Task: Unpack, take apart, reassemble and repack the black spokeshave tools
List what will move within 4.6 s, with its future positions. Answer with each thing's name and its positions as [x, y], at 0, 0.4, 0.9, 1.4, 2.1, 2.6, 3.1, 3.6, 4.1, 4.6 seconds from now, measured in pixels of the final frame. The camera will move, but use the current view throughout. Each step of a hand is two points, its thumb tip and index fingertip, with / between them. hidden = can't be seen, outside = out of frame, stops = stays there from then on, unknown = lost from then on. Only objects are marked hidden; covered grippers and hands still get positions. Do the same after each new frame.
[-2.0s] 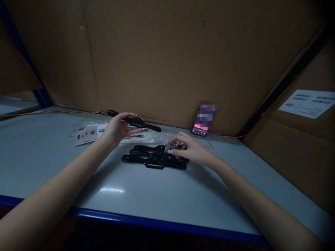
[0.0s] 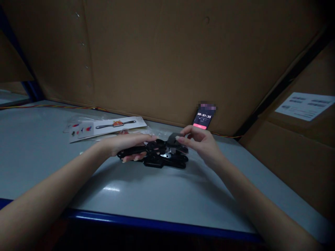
black spokeshave body: [156, 146] [155, 159] [155, 161] [153, 150] [153, 146] [156, 158] [157, 157] [148, 131] [152, 137] [162, 144]
flat steel blade: [174, 140] [161, 158] [157, 158] [153, 149] [153, 144] [156, 158] hidden hidden hidden hidden
left hand: [159, 137]/[151, 154] [160, 155]/[153, 159] [158, 157]/[155, 163] [154, 147]/[146, 154] [154, 141]/[148, 149] [157, 153]/[155, 165] [158, 162]/[153, 163] [150, 134]/[143, 138] [153, 141]/[147, 142] [167, 148]/[167, 147]
right hand: [177, 139]/[181, 139] [165, 149]/[168, 148] [163, 157]/[164, 151] [175, 143]/[180, 142] [169, 148]/[172, 146] [162, 155]/[163, 151] [171, 144]/[169, 140] [173, 151]/[170, 148] [173, 146]/[172, 147] [167, 146]/[166, 139]

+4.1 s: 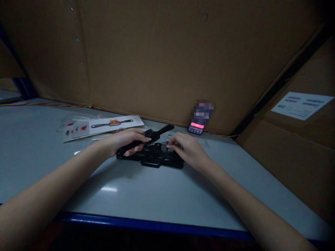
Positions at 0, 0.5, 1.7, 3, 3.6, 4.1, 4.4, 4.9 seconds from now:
black spokeshave body: [151, 137] [161, 143] [163, 136] stops
left hand: [152, 140]/[146, 142] [166, 147]/[166, 147] [160, 143]/[166, 133] [157, 143]/[161, 136] stops
right hand: [172, 146]/[171, 146] [167, 146]/[165, 138] [169, 139]/[163, 149] [165, 141]/[164, 148] [166, 138]/[163, 149] [168, 137]/[165, 148] [162, 144]/[161, 145] [165, 141]/[165, 143]

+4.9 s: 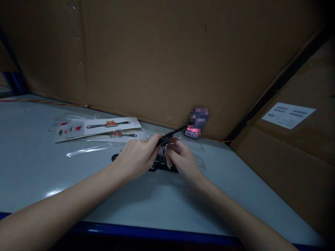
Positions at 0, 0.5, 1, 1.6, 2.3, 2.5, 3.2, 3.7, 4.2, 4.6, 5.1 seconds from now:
left hand: [157, 147]/[161, 140] [157, 147]/[161, 141] [158, 146]/[160, 143] [159, 146]/[161, 144] [162, 148]/[160, 153] [163, 147]/[160, 153] [166, 151]/[163, 152] [164, 148]/[164, 148] [166, 151]/[164, 151] [165, 151]/[164, 152] [163, 149]/[159, 151]
right hand: [164, 146]/[163, 148] [169, 143]/[168, 151] [167, 148]/[169, 143] [166, 144]/[164, 154] [168, 143]/[164, 153] [172, 142]/[169, 147] [166, 146]/[167, 150] [166, 147]/[169, 143] [168, 143]/[169, 148] [163, 148]/[167, 152] [164, 149]/[165, 149]

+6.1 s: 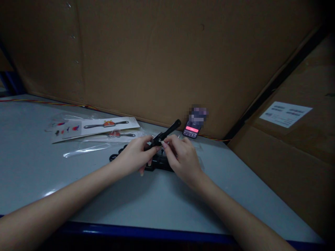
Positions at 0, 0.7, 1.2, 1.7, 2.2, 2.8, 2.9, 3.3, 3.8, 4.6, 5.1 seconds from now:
black spokeshave body: [158, 141] [159, 141] [162, 140] [159, 136] [146, 128] [146, 126] [150, 129] [159, 149] [158, 152] [154, 157] [152, 162]
small silver thumbscrew: [161, 142] hidden hidden hidden [148, 128] [144, 125] [147, 128] [158, 147] [158, 150] [154, 153] [152, 161]
left hand: [161, 149]/[158, 151] [154, 149]/[157, 146] [149, 149]/[159, 136] [146, 142]/[153, 132] [150, 134]/[142, 140] [149, 131]/[139, 136] [151, 134]/[141, 139] [158, 154]/[151, 156] [157, 154]/[149, 159] [155, 161]/[149, 165] [151, 167]/[144, 170]
right hand: [164, 146]/[163, 146] [163, 144]/[165, 152] [162, 149]/[169, 152] [170, 141]/[168, 140] [175, 138]/[173, 137] [173, 142]/[173, 138] [176, 139]/[176, 132] [161, 158]/[159, 134] [161, 160]/[158, 138] [159, 156]/[153, 153] [163, 156]/[153, 158]

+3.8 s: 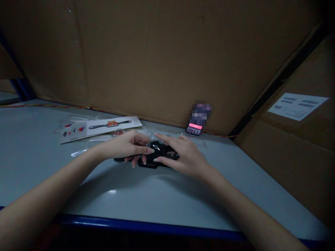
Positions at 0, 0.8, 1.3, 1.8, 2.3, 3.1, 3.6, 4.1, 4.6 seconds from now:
black spokeshave body: [158, 150] [153, 155] [151, 160] [154, 152] [155, 155] [153, 154] [155, 158] [158, 148] [158, 143]
small silver thumbscrew: [157, 148] [154, 151] [151, 159] [153, 148] [155, 151] [154, 151] [155, 148] [157, 145] [158, 142]
left hand: [156, 153]/[149, 157] [154, 159]/[149, 163] [151, 165]/[145, 167] [152, 153]/[146, 159] [154, 156]/[149, 160] [154, 156]/[144, 162] [156, 160]/[150, 165] [160, 152]/[154, 160] [155, 150]/[152, 155]
right hand: [160, 158]/[157, 136] [159, 154]/[153, 151] [162, 154]/[152, 156] [155, 162]/[158, 151] [154, 162]/[152, 143] [158, 159]/[155, 145] [159, 155]/[162, 155] [160, 145]/[164, 150] [162, 154]/[162, 135]

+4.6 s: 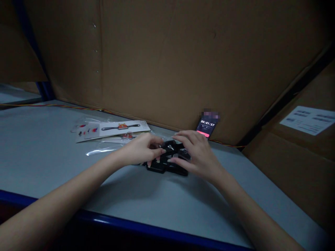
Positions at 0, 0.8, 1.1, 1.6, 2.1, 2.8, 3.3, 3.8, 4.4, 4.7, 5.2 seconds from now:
black spokeshave body: [170, 148] [180, 139] [185, 137] [184, 135] [178, 138] [178, 145] [172, 150] [181, 137] [160, 137] [129, 120] [103, 110]
small silver thumbscrew: [170, 147] [183, 139] [188, 135] [187, 134] hidden hidden hidden hidden hidden hidden hidden
clear plastic blister shell: hidden [122, 138] [137, 127] [147, 125] [170, 142] [167, 138] [167, 148] [178, 140] [159, 142] [133, 124] [111, 115]
printed backing card: [121, 127] [121, 127] [121, 127] [121, 127] [121, 127] [121, 127] [121, 127] [121, 127] [121, 127] [121, 127] [113, 134]
left hand: [167, 154]/[164, 159] [138, 140]/[134, 137] [139, 133]/[136, 126] [140, 131]/[141, 116] [167, 139]/[167, 139] [171, 142]/[181, 139] [168, 146]/[177, 144] [163, 136]/[167, 116] [161, 136]/[162, 133] [129, 120]/[130, 115] [104, 110]/[103, 105]
right hand: [173, 159]/[174, 141] [177, 147]/[188, 155] [183, 143]/[190, 152] [187, 143]/[189, 148] [190, 147]/[182, 140] [187, 148]/[179, 137] [182, 153]/[172, 150] [186, 141]/[183, 147] [185, 138]/[176, 143] [179, 142]/[176, 143] [130, 144]/[127, 135]

